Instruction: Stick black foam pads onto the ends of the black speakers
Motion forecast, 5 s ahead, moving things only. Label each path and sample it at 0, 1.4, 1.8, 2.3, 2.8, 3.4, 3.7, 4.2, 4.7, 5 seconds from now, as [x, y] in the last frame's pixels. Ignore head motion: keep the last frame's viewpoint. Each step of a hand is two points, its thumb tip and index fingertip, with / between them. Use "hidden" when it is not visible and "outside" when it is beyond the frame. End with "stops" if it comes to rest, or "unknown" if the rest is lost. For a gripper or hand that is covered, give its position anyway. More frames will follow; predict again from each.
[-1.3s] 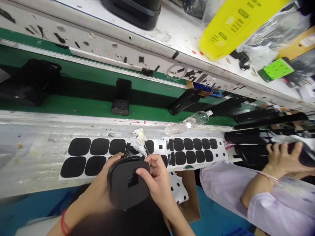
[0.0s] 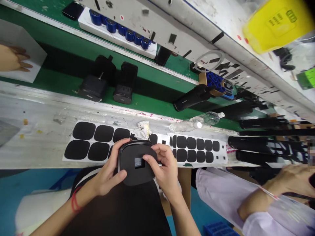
black speaker: [135, 159] [135, 160] [134, 158] [135, 154] [135, 153] [139, 157] [130, 153] [132, 157] [134, 160] [134, 162]
black foam pad with cutout: [138, 164] [138, 163] [137, 161] [137, 157] [137, 155] [141, 162] [220, 151] [176, 145] [138, 165] [137, 167]
left hand: [126, 168]/[127, 140] [126, 173]/[128, 139] [123, 168]/[127, 138] [125, 166]/[127, 136] [129, 164]/[127, 134] [137, 177]/[131, 136] [129, 173]/[120, 133] [130, 177]/[123, 136] [117, 171]/[127, 140] [112, 152]/[126, 141]
right hand: [144, 155]/[150, 150] [144, 154]/[149, 149] [143, 152]/[148, 146] [143, 149]/[148, 143] [143, 147]/[148, 141] [146, 152]/[149, 149] [243, 143]/[246, 146] [183, 136]/[188, 135] [143, 154]/[151, 150] [147, 155]/[151, 155]

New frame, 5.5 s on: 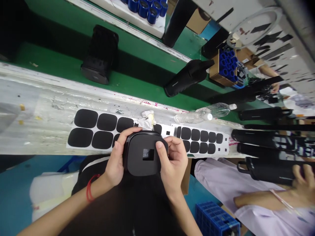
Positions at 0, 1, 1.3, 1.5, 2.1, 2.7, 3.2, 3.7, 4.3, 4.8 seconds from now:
left hand: [116, 138]/[141, 130] [114, 142]/[136, 133] [116, 142]/[137, 133] [116, 142]/[138, 133] [128, 147]/[138, 133] [136, 151]/[136, 133] [139, 149]/[137, 132] [135, 147]/[132, 130] [136, 131]/[138, 130] [140, 133]/[138, 130]
right hand: [160, 142]/[162, 144] [156, 145]/[160, 145] [157, 145]/[160, 145] [158, 145]/[161, 146] [155, 146]/[159, 146] [153, 148]/[156, 144] [153, 150]/[156, 142] [154, 154]/[175, 125] [155, 134]/[146, 128] [152, 136]/[144, 130]

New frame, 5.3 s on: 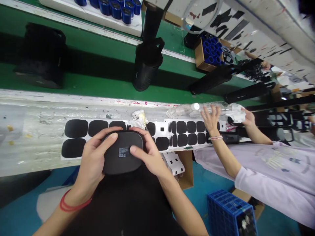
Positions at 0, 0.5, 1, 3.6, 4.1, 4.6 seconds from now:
black speaker: [123, 151] [121, 148] [128, 157] [113, 166] [114, 169] [116, 171]
black foam pad with cutout: [123, 153] [121, 149] [128, 158] [112, 172] [114, 173] [115, 175]
clear plastic bottle: [182, 110] [182, 110] [182, 110] [182, 110] [171, 134] [159, 160]
left hand: [120, 132]/[121, 129] [112, 127]/[115, 126] [119, 178]/[100, 123] [121, 184]/[100, 147] unknown
right hand: [129, 148]/[131, 129] [120, 165]/[142, 129] [127, 142]/[117, 131] [174, 107]/[178, 106] [170, 124]/[170, 116] [150, 134]/[147, 140]

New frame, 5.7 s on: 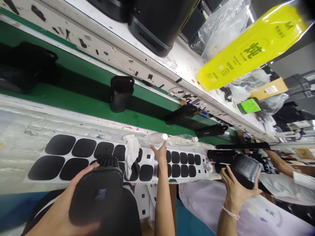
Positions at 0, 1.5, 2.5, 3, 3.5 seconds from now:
black speaker: [98, 191] [98, 196] [100, 195] [99, 195] [96, 200]
black foam pad with cutout: [97, 196] [97, 201] [99, 200] [98, 200] [93, 209]
white wiping cloth: [131, 152] [120, 173] [130, 177] [124, 173] [107, 183]
right hand: [191, 150]/[191, 145] [117, 174]/[118, 169] [132, 165]/[130, 165] [115, 158]/[116, 161] [104, 189]/[97, 188]

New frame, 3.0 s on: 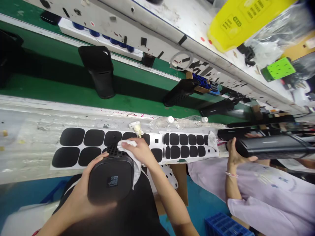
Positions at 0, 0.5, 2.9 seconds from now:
black speaker: [111, 178] [109, 182] [117, 151]
black foam pad with cutout: [111, 182] [108, 189] hidden
white wiping cloth: [132, 157] [114, 167] [156, 148]
left hand: [114, 192]/[101, 156] [115, 196]/[102, 158] [109, 158]/[97, 128]
right hand: [120, 144]/[122, 147] [112, 174]/[106, 173] [121, 170]/[134, 126]

